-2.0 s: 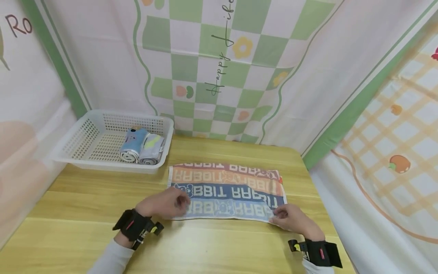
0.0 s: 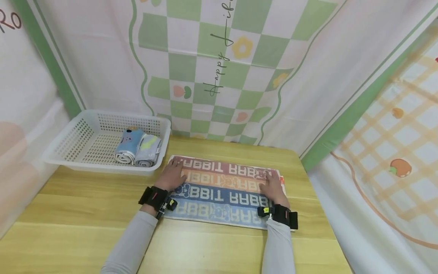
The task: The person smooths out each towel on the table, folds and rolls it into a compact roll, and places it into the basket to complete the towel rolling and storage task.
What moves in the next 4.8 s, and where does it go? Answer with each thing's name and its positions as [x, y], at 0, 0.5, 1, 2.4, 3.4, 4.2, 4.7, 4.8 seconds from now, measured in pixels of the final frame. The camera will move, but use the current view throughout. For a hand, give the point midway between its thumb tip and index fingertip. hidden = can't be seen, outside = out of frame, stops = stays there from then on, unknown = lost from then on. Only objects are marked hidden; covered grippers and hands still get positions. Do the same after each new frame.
striped towel with RABBIT lettering: [222, 192] [222, 192] [221, 192] [228, 181] [228, 190] stops
left hand: [191, 169] [190, 167] [189, 162] [192, 148] [179, 190] [184, 190] [194, 182] [194, 183]
right hand: [272, 178] [273, 177] [271, 170] [285, 167] [288, 207] [281, 219] [268, 194] [268, 194]

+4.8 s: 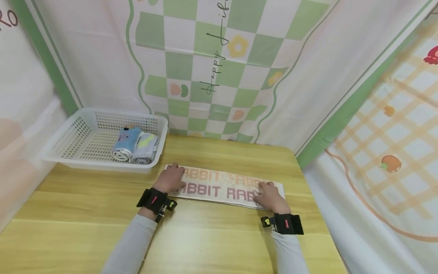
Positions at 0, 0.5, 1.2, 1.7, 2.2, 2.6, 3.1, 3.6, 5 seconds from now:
striped towel with RABBIT lettering: [224, 186] [224, 186] [226, 186] [226, 187] [227, 187] [222, 187] [213, 186] [213, 183] [201, 184]
left hand: [191, 181] [193, 178] [190, 175] [194, 174] [203, 171] [219, 174] [229, 173] [217, 180] [180, 176]
right hand: [264, 192] [267, 191] [294, 192] [290, 197] [289, 175] [266, 168] [229, 172] [218, 182] [226, 188]

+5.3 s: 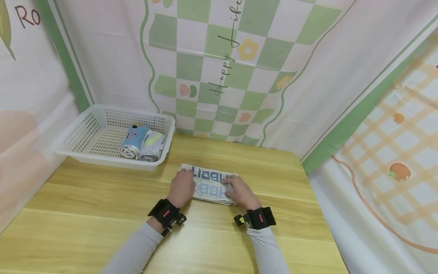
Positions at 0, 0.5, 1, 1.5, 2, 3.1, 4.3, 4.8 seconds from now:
striped towel with RABBIT lettering: [207, 185] [207, 181] [207, 180] [209, 180] [208, 180] [205, 173] [205, 174] [206, 178]
left hand: [197, 181] [206, 187] [208, 176] [211, 172] [210, 174] [210, 195] [210, 187] [210, 189]
right hand: [230, 190] [227, 192] [225, 200] [221, 204] [220, 202] [221, 197] [222, 192] [220, 189]

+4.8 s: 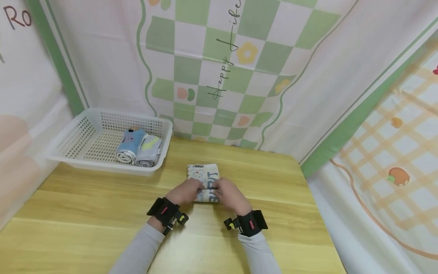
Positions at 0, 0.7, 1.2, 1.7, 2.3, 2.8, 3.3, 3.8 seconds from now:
striped towel with RABBIT lettering: [205, 183] [206, 186] [205, 188] [205, 190] [209, 194] [209, 196] [196, 162] [154, 129]
left hand: [209, 193] [206, 191] [206, 189] [211, 186] [213, 197] [210, 203] [201, 171] [161, 132]
right hand: [219, 194] [215, 192] [213, 197] [215, 190] [216, 196] [216, 201] [203, 166] [166, 129]

